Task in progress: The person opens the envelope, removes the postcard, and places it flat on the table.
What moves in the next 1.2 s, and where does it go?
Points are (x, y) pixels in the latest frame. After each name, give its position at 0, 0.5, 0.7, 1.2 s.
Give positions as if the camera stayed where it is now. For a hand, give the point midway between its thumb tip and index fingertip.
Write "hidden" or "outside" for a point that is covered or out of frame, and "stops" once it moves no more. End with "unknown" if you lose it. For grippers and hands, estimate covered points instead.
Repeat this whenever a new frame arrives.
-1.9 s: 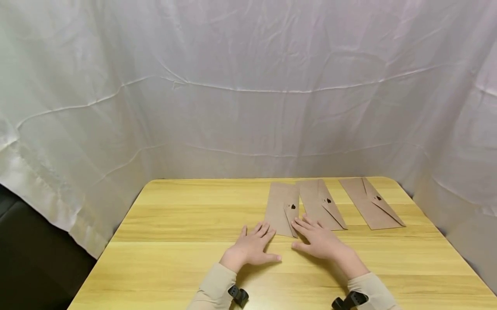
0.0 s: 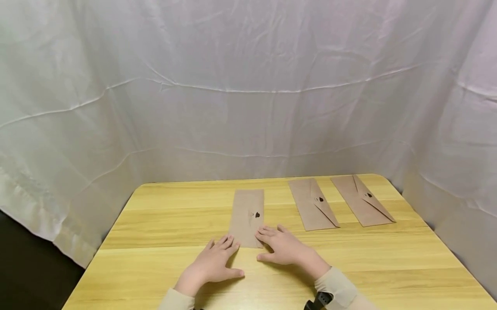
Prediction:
brown envelope with dark heart clasp: hidden (233, 222) (226, 223) (208, 229)

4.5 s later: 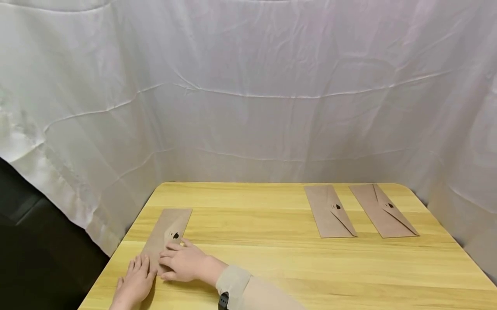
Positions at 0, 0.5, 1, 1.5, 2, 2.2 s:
right hand: (160, 270) (172, 270) (181, 266) (185, 249) (187, 235) unknown

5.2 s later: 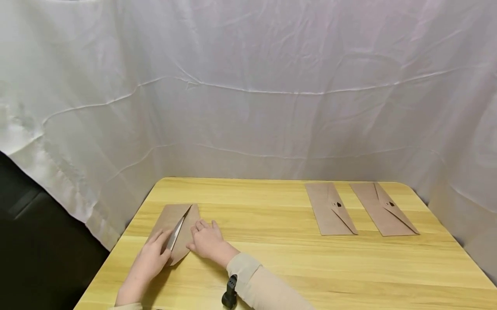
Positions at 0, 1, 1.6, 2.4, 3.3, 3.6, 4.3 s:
right hand: (190, 236) (177, 242) (180, 240) (190, 239) (197, 227) (197, 219) (198, 217)

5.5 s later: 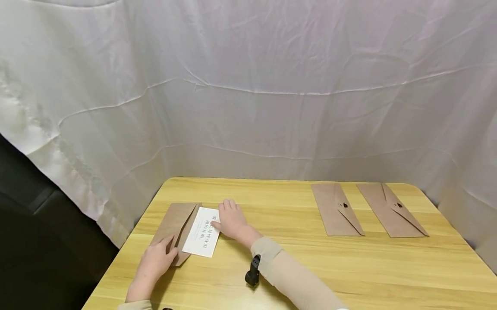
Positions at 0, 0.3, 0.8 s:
white postcard with printed text: (203, 232) (205, 231) (214, 232)

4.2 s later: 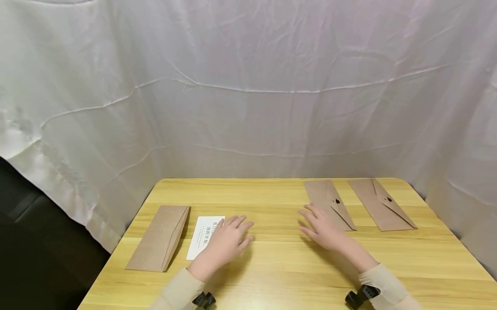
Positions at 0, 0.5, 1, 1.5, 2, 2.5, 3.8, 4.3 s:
brown envelope with dark heart clasp: (329, 205) (329, 205) (329, 205) (329, 205) (328, 205) (320, 207) (288, 219) (276, 224)

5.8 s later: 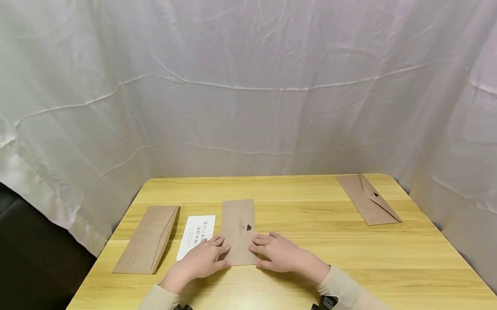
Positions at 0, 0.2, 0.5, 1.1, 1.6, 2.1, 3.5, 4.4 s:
right hand: (254, 255) (251, 256) (248, 258) (236, 256) (236, 254) unknown

